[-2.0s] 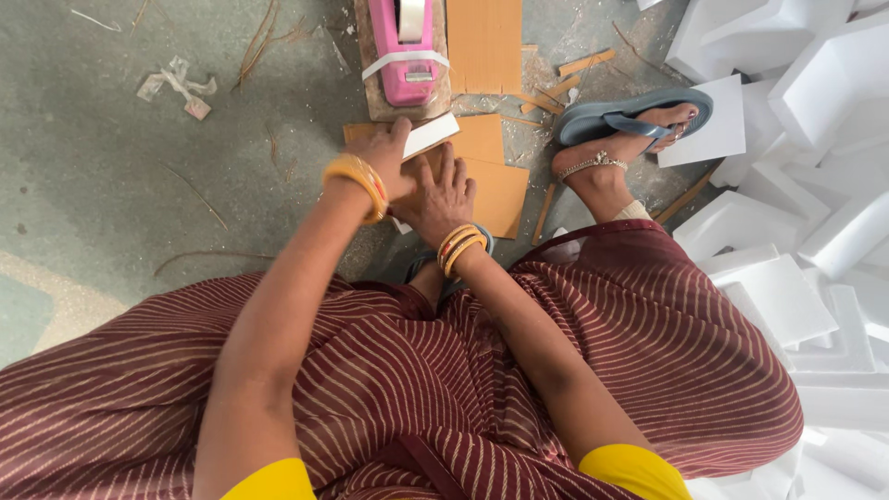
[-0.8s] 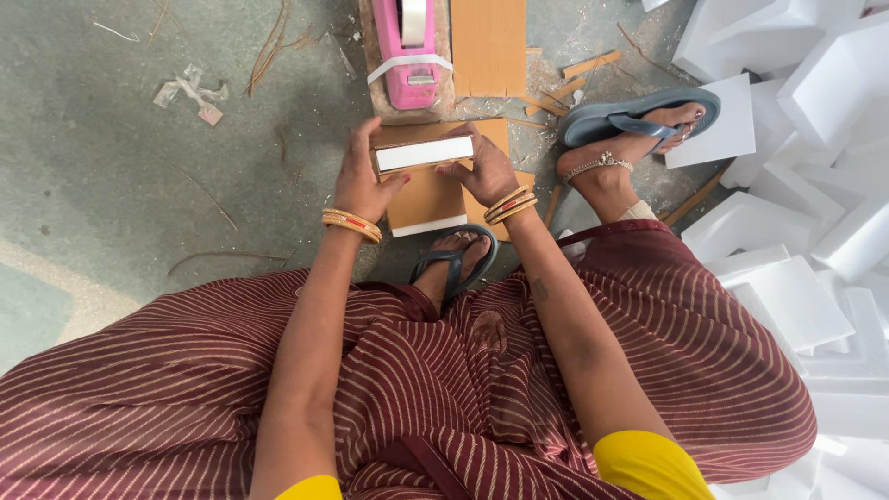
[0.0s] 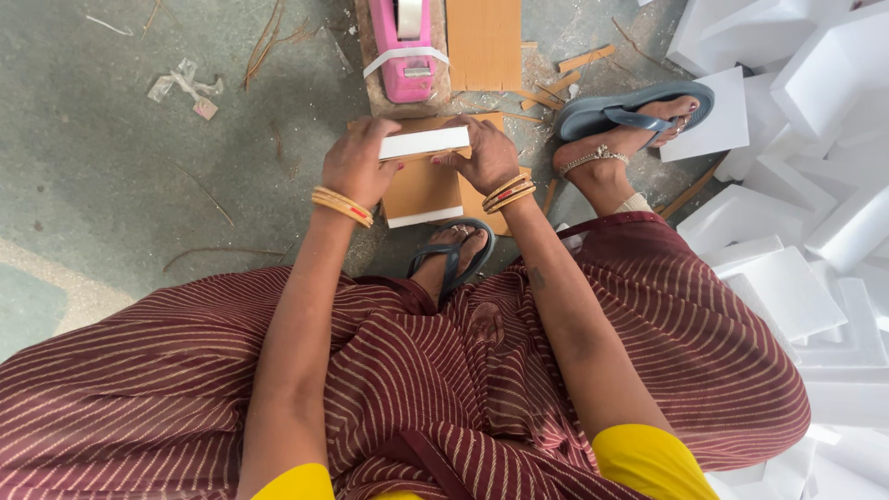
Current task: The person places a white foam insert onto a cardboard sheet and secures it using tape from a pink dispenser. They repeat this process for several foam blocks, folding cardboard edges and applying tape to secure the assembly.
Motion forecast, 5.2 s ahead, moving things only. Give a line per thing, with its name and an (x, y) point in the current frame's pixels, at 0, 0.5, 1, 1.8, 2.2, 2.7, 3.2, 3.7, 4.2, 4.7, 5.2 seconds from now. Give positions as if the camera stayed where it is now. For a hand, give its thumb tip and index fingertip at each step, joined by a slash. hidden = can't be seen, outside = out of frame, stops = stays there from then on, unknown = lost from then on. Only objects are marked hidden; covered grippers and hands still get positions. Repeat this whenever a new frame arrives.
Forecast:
white foam corner with cardboard facing: (422, 164) (427, 165) (429, 165) (425, 156) (423, 158) (425, 159) (422, 174) (423, 178) (426, 183) (427, 185) (415, 158)
left hand: (397, 165)/(392, 128) (412, 159)/(400, 134) (413, 157)/(401, 135) (413, 151)/(404, 124) (411, 153)/(402, 125) (410, 156)/(403, 128) (395, 168)/(394, 148) (400, 170)/(399, 151) (398, 177)/(405, 154) (398, 173)/(401, 150) (379, 167)/(349, 151)
right hand: (433, 162)/(445, 134) (459, 144)/(445, 124) (429, 70)/(435, 83) (430, 153)/(435, 160) (435, 159)/(429, 162) (435, 158)/(445, 167) (448, 120)/(456, 77) (423, 98)/(440, 42) (430, 145)/(441, 97) (440, 129)/(445, 124) (455, 183)/(471, 141)

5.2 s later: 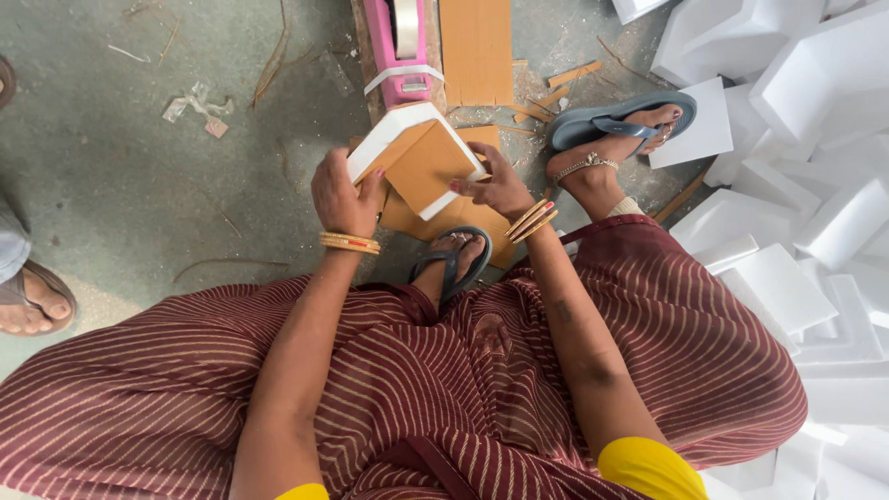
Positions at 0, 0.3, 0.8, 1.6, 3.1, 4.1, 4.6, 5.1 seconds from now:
white foam corner with cardboard facing: (415, 158) (410, 168) (417, 160) (426, 152) (423, 173) (426, 187) (423, 148) (425, 158)
left hand: (382, 167)/(353, 152) (420, 204)/(405, 197) (414, 181)/(401, 155) (408, 153)/(394, 123) (400, 169)/(397, 142) (400, 179)/(399, 149) (391, 185)/(363, 150) (414, 161)/(399, 116)
right hand: (455, 181)/(469, 143) (434, 179)/(447, 117) (433, 152)/(405, 117) (424, 70)/(426, 81) (437, 116)/(449, 67) (430, 148)/(435, 144) (448, 166)/(457, 142) (437, 169)/(437, 134)

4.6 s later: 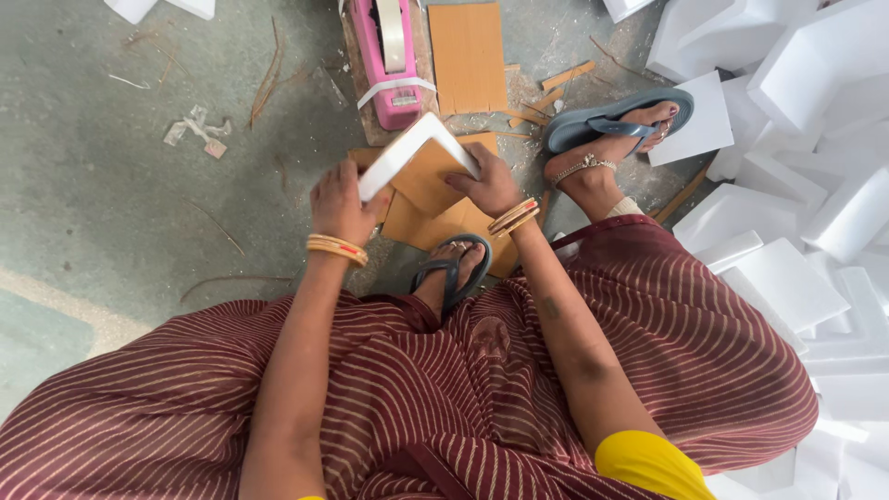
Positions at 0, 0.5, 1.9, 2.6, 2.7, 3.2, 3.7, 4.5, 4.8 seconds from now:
white foam corner with cardboard facing: (421, 164) (423, 175) (425, 158) (424, 181) (425, 182) (425, 195) (430, 198) (407, 162) (402, 172)
left hand: (390, 202)/(362, 169) (412, 178)/(396, 135) (403, 158)/(391, 122) (402, 180)/(391, 145) (402, 179)/(391, 145) (407, 188)/(402, 159) (409, 198)/(404, 168) (388, 174)/(373, 142) (387, 172)/(371, 137)
right hand: (446, 181)/(455, 156) (435, 185)/(434, 150) (441, 169)/(471, 168) (415, 127)/(424, 74) (417, 126)/(425, 71) (425, 156)/(437, 109) (438, 163)/(463, 126) (406, 182)/(427, 124) (431, 180)/(440, 141)

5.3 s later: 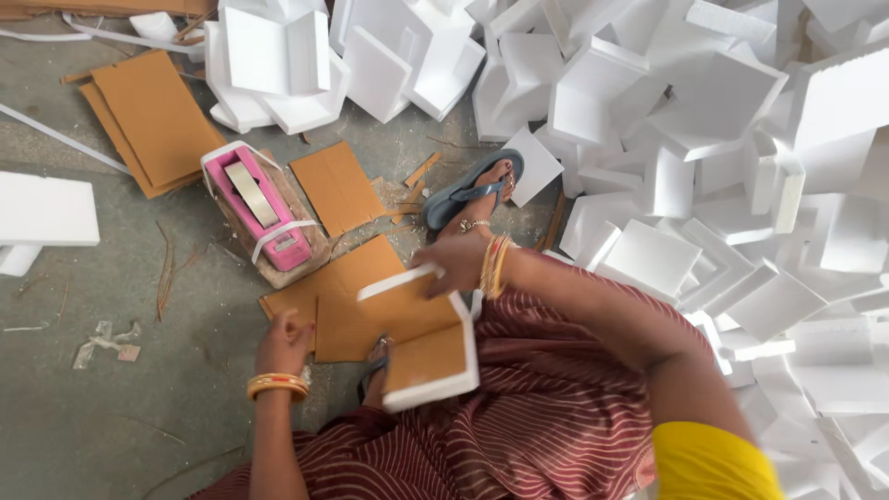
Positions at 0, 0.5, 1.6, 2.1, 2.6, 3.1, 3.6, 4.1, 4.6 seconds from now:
white L-shaped foam insert: hidden hidden hidden (458, 306) (432, 303) (432, 303) (396, 275) (342, 273) (341, 284)
larger white foam piece: hidden hidden hidden (422, 236) (405, 199) hidden hidden hidden hidden
long brown cardboard sheet: (358, 331) (358, 331) (363, 320) (368, 323) (325, 303) (329, 300) (320, 302) (302, 309) (267, 326)
left hand: (311, 325)/(293, 312) (309, 336)/(282, 316) (306, 330)/(272, 315) (343, 332)/(307, 319) (275, 313)/(262, 326) (287, 321)/(275, 323) (284, 324)/(273, 330) (287, 321)/(273, 326) (333, 296)/(306, 302)

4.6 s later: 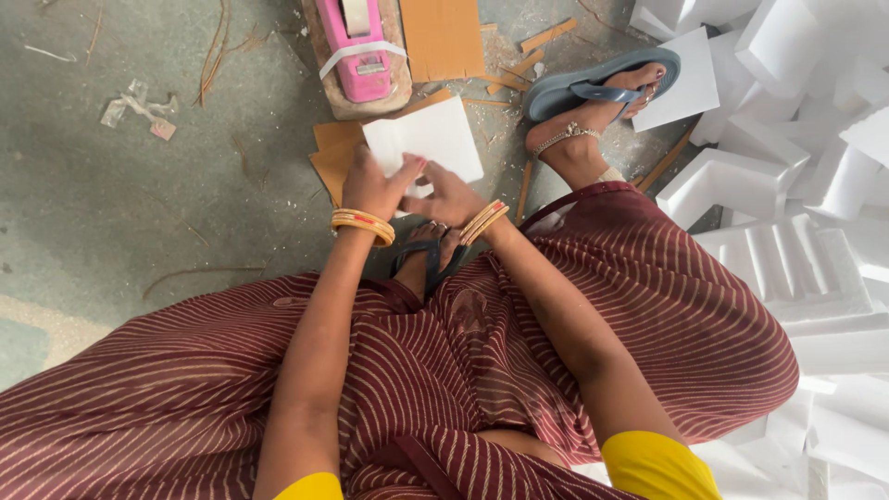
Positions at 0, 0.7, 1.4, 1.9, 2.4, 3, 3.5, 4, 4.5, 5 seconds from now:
white L-shaped foam insert: (424, 147) (413, 164) (402, 149) (385, 162) (391, 157) (393, 161) (358, 210) (354, 200) (361, 205) (391, 160)
long brown cardboard sheet: (338, 167) (407, 118) (364, 142) (386, 113) (376, 121) (391, 109) hidden hidden hidden hidden
creased brown cardboard sheet: (442, 33) (442, 33) (442, 33) (442, 33) (442, 33) (458, 67) (403, 159) (406, 157) (400, 155) (404, 176)
left hand: (410, 158)/(377, 151) (379, 176)/(355, 158) (374, 182)/(345, 168) (374, 147)/(365, 114) (378, 146)/(372, 115) (376, 144)/(375, 117) (382, 143)/(386, 122) (384, 144)/(389, 117) (377, 160)/(364, 134) (367, 144)/(362, 136)
right hand: (399, 200)/(408, 149) (488, 134)/(490, 126) (453, 174)/(455, 140) (417, 191)/(428, 182) (414, 54)/outside (428, 142)/(486, 62) (383, 225)/(412, 159) (396, 214)/(414, 154) (412, 205)/(408, 154) (411, 204)/(407, 147)

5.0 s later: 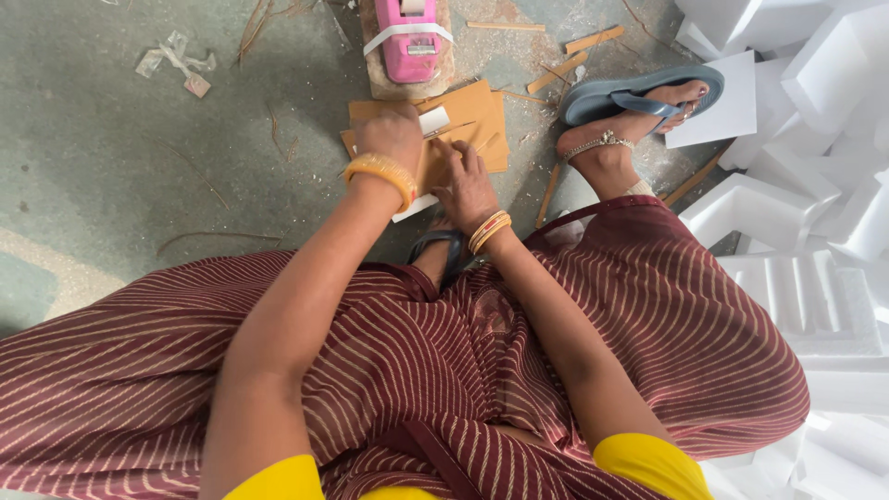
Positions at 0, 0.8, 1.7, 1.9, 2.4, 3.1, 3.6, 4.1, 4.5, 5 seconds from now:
white L-shaped foam insert: (422, 146) (416, 143) (420, 150) (421, 150) (414, 145) (418, 131) (420, 128) (425, 126) (428, 117) (431, 123)
long brown cardboard sheet: hidden (421, 102) hidden hidden (409, 121) (417, 105) (422, 103) hidden hidden hidden
left hand: (400, 127)/(396, 118) (387, 132)/(393, 113) (394, 140)/(401, 120) (396, 146)/(407, 120) (408, 155)/(369, 108) (405, 142)/(386, 110) (409, 141)/(391, 113) (408, 131)/(398, 111) (414, 129)/(402, 105) (401, 129)/(402, 110)
right hand: (435, 193)/(441, 135) (533, 163)/(537, 122) (436, 163)/(461, 116) (436, 148)/(445, 107) (434, 145)/(445, 106) (431, 135)/(444, 99) (451, 32)/(445, 23) (435, 157)/(435, 153) (428, 135)/(433, 137) (434, 141)/(467, 107)

